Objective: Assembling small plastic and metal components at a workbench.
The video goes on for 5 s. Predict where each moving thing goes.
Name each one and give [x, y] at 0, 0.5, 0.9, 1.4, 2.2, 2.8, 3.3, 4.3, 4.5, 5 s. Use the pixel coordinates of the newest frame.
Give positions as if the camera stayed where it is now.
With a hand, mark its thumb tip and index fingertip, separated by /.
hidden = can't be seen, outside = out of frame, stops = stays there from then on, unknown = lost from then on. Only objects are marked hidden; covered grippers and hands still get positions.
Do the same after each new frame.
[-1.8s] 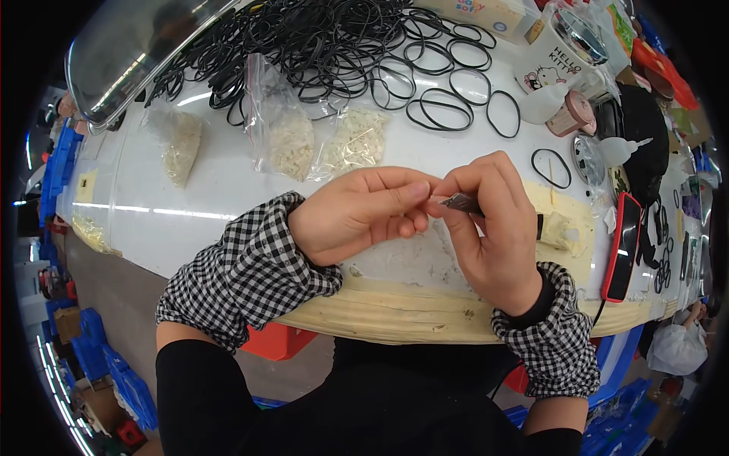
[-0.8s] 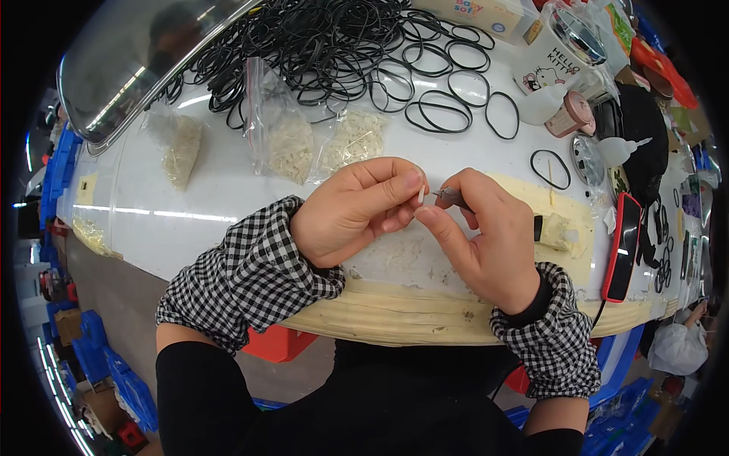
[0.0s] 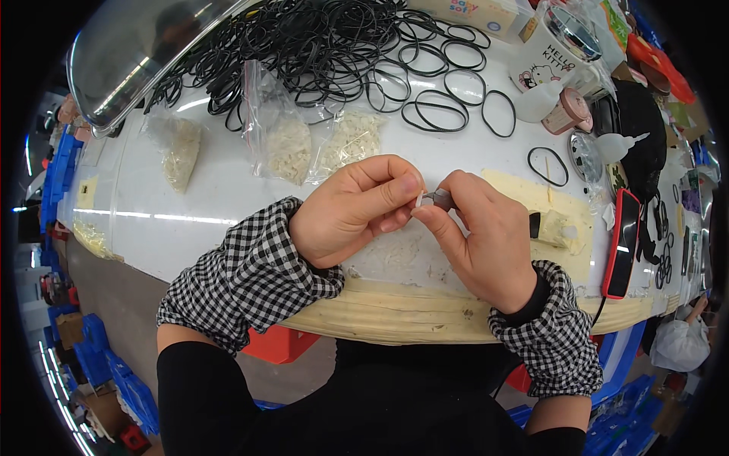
small metal craft knife: [441, 198] [443, 199] [440, 200] [408, 215] [452, 196] [470, 201] [449, 197] [444, 203] [445, 204] [436, 209]
small white plastic sleeve: [418, 196] [419, 198] [421, 199] [384, 141] hidden hidden hidden hidden hidden hidden
small white plastic sleeve: hidden hidden hidden hidden [428, 193] [424, 193] [421, 196] [421, 199] [392, 158] hidden
right hand: [415, 209]/[450, 210] [416, 214]/[450, 208] [417, 214]/[451, 211] [403, 225]/[420, 216] [439, 201]/[445, 184] [431, 207]/[442, 197] [418, 210]/[454, 202] [419, 215]/[451, 210] [430, 218]/[449, 209] [437, 220]/[449, 206]

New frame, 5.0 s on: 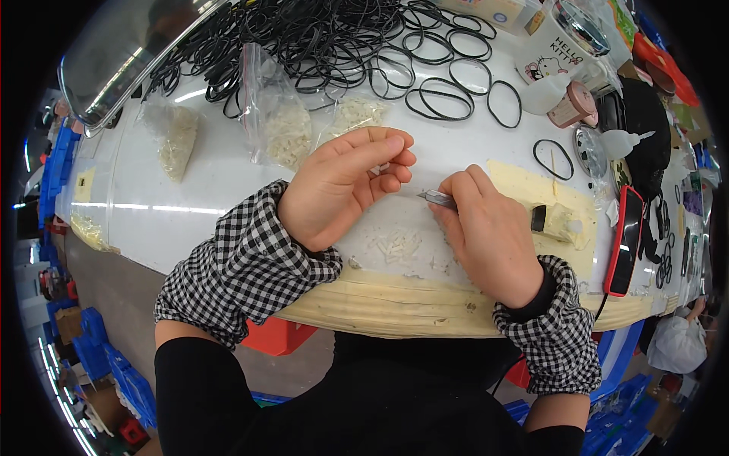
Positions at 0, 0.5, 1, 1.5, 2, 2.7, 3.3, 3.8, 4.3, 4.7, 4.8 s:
small metal craft knife: [440, 199] [463, 206] [456, 189] [451, 195] [434, 200] [458, 187] [452, 202] [451, 201] [469, 187] [451, 193] [445, 193]
small white plastic sleeve: hidden hidden hidden hidden hidden [432, 186] [432, 201] [411, 159] hidden hidden hidden
handful of small white plastic sleeves: [379, 169] hidden hidden hidden [378, 165] hidden hidden [381, 172] [371, 157] [371, 159] [376, 162]
left hand: [389, 135]/[409, 144] [416, 181]/[433, 195] [418, 173]/[428, 182] [417, 176]/[428, 184] [384, 132]/[398, 137] [418, 169]/[429, 186] [424, 181]/[426, 199] [401, 142]/[405, 156] [371, 124]/[395, 128] [378, 128]/[399, 131] [391, 134]/[406, 134]
right hand: [440, 210]/[453, 196] [444, 202]/[451, 186] [429, 201]/[462, 198] [428, 206]/[459, 206] [436, 213]/[449, 203] [425, 209]/[457, 195] [423, 219]/[460, 216] [423, 231]/[454, 213] [464, 194]/[465, 180] [449, 204]/[456, 191] [448, 202]/[455, 189]

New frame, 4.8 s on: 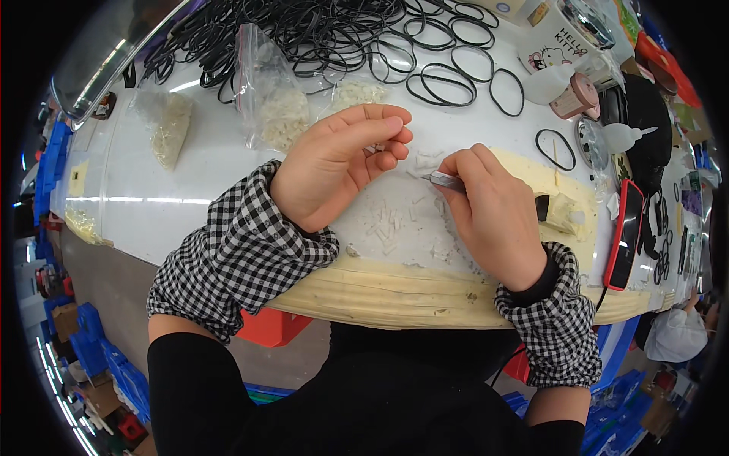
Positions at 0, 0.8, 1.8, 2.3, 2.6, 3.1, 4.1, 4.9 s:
small metal craft knife: [445, 180] [457, 177] [452, 197] [473, 176] [449, 189] [464, 192] [477, 203] [454, 185]
small white plastic sleeve: hidden [430, 176] [400, 148] hidden hidden hidden hidden hidden
left hand: [391, 118]/[407, 119] [415, 152]/[431, 171] [395, 126]/[413, 133] [394, 125]/[410, 136] [396, 125]/[411, 136] [425, 170]/[444, 188] [417, 158]/[431, 172] [419, 161]/[430, 176]
right hand: [448, 189]/[456, 176] [427, 191]/[464, 184] [442, 213]/[458, 198] [457, 188]/[464, 176] [446, 202]/[453, 188] [448, 190]/[456, 172] [451, 191]/[456, 176] [428, 197]/[464, 195]

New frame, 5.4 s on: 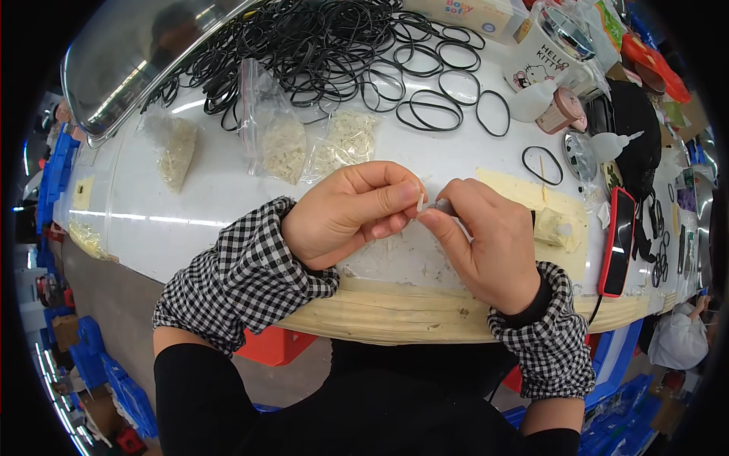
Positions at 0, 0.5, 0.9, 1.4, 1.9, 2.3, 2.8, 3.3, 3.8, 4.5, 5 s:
small metal craft knife: [443, 205] [440, 176] [449, 185] [466, 192] [462, 206] [459, 192] [441, 194] [448, 176] [443, 162] [439, 186] [438, 195]
small white plastic sleeve: hidden hidden [425, 179] [421, 180] [423, 188] [417, 185] [421, 196] [371, 161] hidden hidden hidden
handful of small white plastic sleeves: hidden [365, 178] [370, 189] [377, 204] hidden hidden hidden [360, 172] hidden hidden hidden
left hand: [408, 181]/[416, 198] [372, 147]/[384, 149] [406, 177]/[418, 183] [402, 171]/[413, 187] [410, 177]/[421, 189] [402, 168]/[417, 185] [406, 180]/[420, 195] [362, 146]/[374, 145] [388, 150]/[398, 152] [402, 171]/[414, 187] [406, 178]/[416, 193]
right hand: [424, 218]/[451, 211] [442, 183]/[446, 170] [438, 191]/[444, 177] [437, 190]/[441, 178] [450, 202]/[428, 168] [431, 200]/[435, 171] [413, 211]/[448, 204] [436, 183]/[449, 175] [429, 172]/[444, 165] [410, 204]/[445, 194] [409, 209]/[445, 205]

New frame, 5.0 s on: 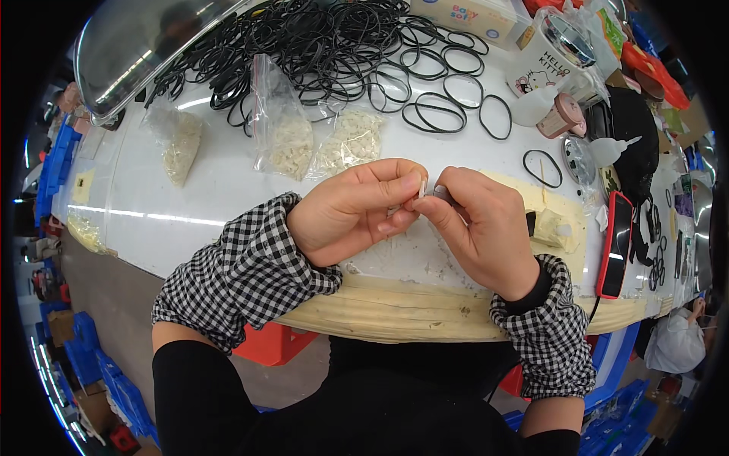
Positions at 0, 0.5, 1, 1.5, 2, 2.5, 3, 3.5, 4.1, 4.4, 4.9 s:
small metal craft knife: [442, 194] [454, 172] [429, 179] [470, 190] [441, 187] [449, 177] [423, 183] [460, 180] [459, 194] [455, 202] [442, 189]
small white plastic sleeve: [423, 188] [394, 155] hidden hidden hidden hidden hidden hidden hidden hidden hidden
small white plastic sleeve: hidden hidden hidden hidden hidden hidden hidden [420, 166] [423, 175] [425, 176] [423, 190]
handful of small white plastic sleeves: hidden [370, 175] [365, 173] hidden hidden hidden [356, 159] hidden hidden hidden hidden
left hand: [411, 176]/[421, 190] [381, 144]/[390, 152] [382, 143]/[394, 144] [410, 169]/[424, 183] [412, 170]/[423, 194] [399, 158]/[412, 177] [355, 125]/[368, 130] [409, 166]/[428, 183] [411, 165]/[417, 185] [409, 166]/[424, 182] [413, 174]/[421, 195]
right hand: [414, 207]/[448, 204] [431, 185]/[450, 180] [427, 189]/[436, 175] [429, 183]/[443, 176] [415, 203]/[449, 197] [426, 192]/[450, 196] [421, 190]/[425, 178] [437, 178]/[435, 165] [431, 190]/[442, 182] [425, 192]/[442, 186] [411, 208]/[449, 201]

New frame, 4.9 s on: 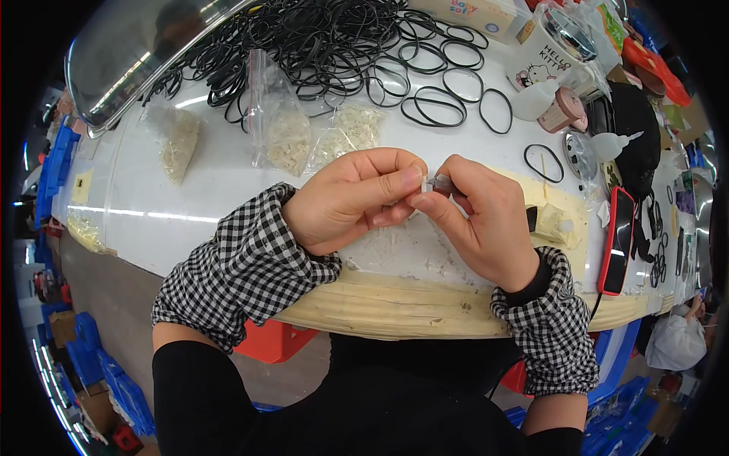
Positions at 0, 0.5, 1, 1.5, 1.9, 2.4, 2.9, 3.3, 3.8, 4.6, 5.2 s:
small metal craft knife: [443, 184] [450, 174] [425, 181] [473, 179] [443, 176] [441, 182] [440, 183] [441, 183] [468, 188] [453, 187] [422, 208]
small white plastic sleeve: [424, 185] [399, 154] hidden hidden hidden hidden hidden hidden hidden hidden hidden
small white plastic sleeve: hidden hidden hidden [423, 171] [420, 177] [420, 184] [421, 184] [421, 184] [425, 175] [408, 169] [380, 156]
handful of small white plastic sleeves: hidden [375, 172] [359, 158] hidden hidden hidden hidden hidden hidden hidden [362, 168]
left hand: [413, 169]/[422, 189] [387, 141]/[398, 154] [370, 129]/[384, 127] [405, 158]/[422, 169] [408, 159]/[417, 175] [408, 165]/[418, 179] [408, 166]/[415, 180] [410, 169]/[415, 180] [409, 165]/[413, 189] [399, 153]/[402, 164] [378, 137]/[387, 141]
right hand: [411, 203]/[450, 196] [417, 196]/[448, 190] [416, 185]/[424, 175] [424, 183]/[443, 177] [413, 193]/[445, 183] [414, 196]/[450, 195] [414, 198]/[450, 197] [414, 200]/[451, 197] [428, 190]/[440, 173] [433, 197]/[444, 190] [421, 217]/[429, 204]

